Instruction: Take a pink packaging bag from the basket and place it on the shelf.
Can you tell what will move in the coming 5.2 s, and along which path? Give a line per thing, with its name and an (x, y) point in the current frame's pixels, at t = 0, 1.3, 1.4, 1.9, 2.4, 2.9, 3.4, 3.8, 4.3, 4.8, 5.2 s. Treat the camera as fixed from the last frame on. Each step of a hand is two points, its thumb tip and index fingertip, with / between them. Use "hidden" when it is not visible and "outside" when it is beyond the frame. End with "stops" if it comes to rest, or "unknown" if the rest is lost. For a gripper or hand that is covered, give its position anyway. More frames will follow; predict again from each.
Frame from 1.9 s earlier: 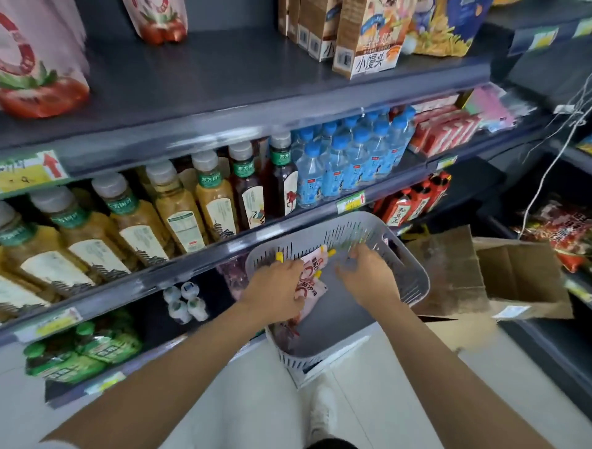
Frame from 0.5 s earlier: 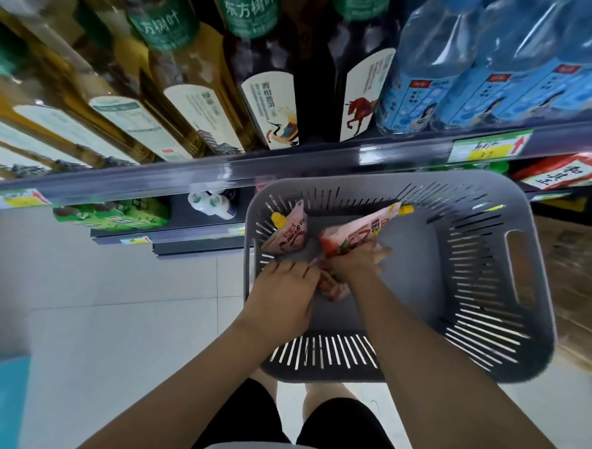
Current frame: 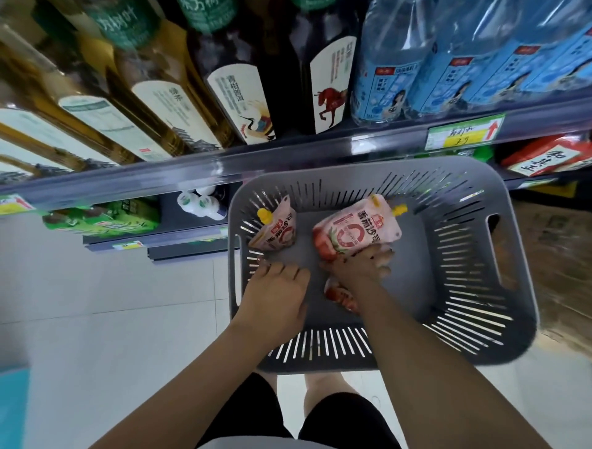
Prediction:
pink ketchup pouch with yellow cap: (344, 287) (410, 274) (411, 273) (422, 280) (426, 283) (431, 289) (216, 322) hidden hidden hidden hidden
pink ketchup pouch with yellow cap: hidden (339, 267) (351, 265) (364, 270) (373, 290) (330, 260) outside hidden hidden hidden hidden
left hand: (304, 309)/(299, 288) (330, 264)/(342, 271) (322, 259)/(346, 267) (355, 300)/(378, 245) (366, 322)/(376, 254) (342, 297)/(330, 210) (47, 439)/outside unknown
right hand: (327, 262)/(383, 246) (377, 272)/(399, 263) (379, 271)/(392, 266) (392, 274)/(416, 249) (400, 275)/(409, 264) (393, 273)/(437, 269) outside/(312, 192) unknown

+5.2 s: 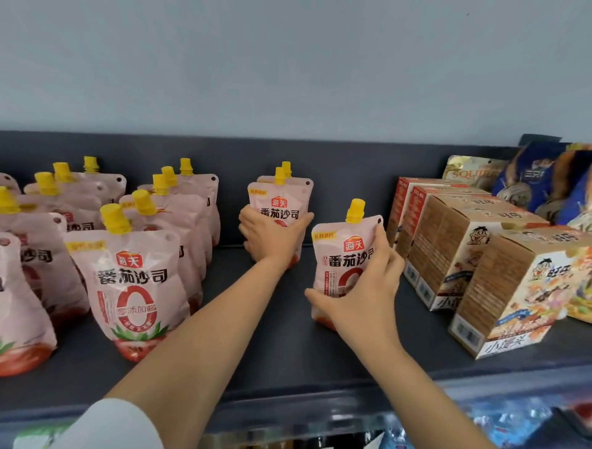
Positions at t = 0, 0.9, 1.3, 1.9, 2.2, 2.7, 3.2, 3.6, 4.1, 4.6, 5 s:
pink ketchup pouch with yellow cap: (344, 270) (345, 271) (327, 258) (283, 237) (287, 242) (285, 238) (284, 237) (286, 239) (288, 239) (286, 234) (286, 234)
pink ketchup pouch with yellow cap: (278, 218) (284, 225) (283, 190) stops
left hand: (310, 213)/(256, 207) (310, 248)/(264, 213) (270, 244)/(254, 219) (250, 249)/(259, 225) (254, 248)/(264, 235) (263, 253)/(265, 242) (260, 249)/(265, 237) (282, 260)/(260, 223) (286, 265)/(261, 228) (317, 287)/(277, 238) (388, 440)/(337, 325)
right hand: (307, 296)/(374, 222) (304, 301)/(381, 226) (288, 285)/(359, 209) (251, 253)/(307, 197) (257, 263)/(313, 199) (260, 256)/(315, 201) (257, 258)/(315, 200) (267, 272)/(320, 197) (268, 270)/(319, 198) (316, 287)/(342, 226) (437, 375)/(462, 303)

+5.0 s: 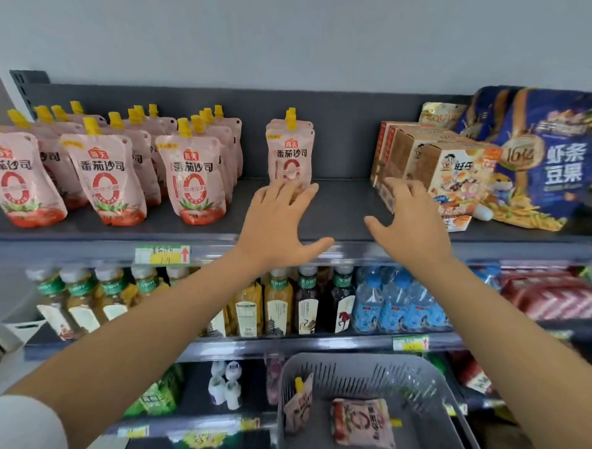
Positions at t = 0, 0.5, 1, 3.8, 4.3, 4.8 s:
pink ketchup pouch with yellow cap: (363, 422) (363, 422) (363, 422) hidden hidden outside
pink ketchup pouch with yellow cap: (299, 407) (299, 407) (299, 407) (296, 405) (322, 408) (394, 378)
left hand: (332, 235)/(312, 189) (335, 395)/(328, 336) (355, 441)/(347, 395) unknown
right hand: (367, 214)/(388, 176) (376, 375)/(401, 353) (389, 420)/(399, 418) (277, 429)/(305, 388) (306, 412)/(321, 399) (369, 377)/(393, 370)

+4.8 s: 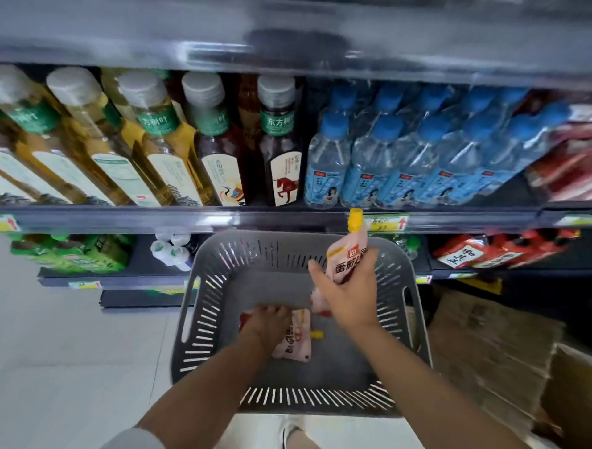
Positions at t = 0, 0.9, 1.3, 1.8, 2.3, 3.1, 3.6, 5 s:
pink ketchup pouch with yellow cap: (279, 333) (208, 283) outside hidden outside outside outside outside
pink ketchup pouch with yellow cap: (340, 268) (327, 316) (147, 271) hidden hidden outside outside outside
left hand: (276, 331)/(287, 302) (230, 324)/(212, 236) outside outside outside outside outside outside
right hand: (307, 264)/(343, 257) (305, 272)/(371, 267) (173, 172)/(295, 177) unknown

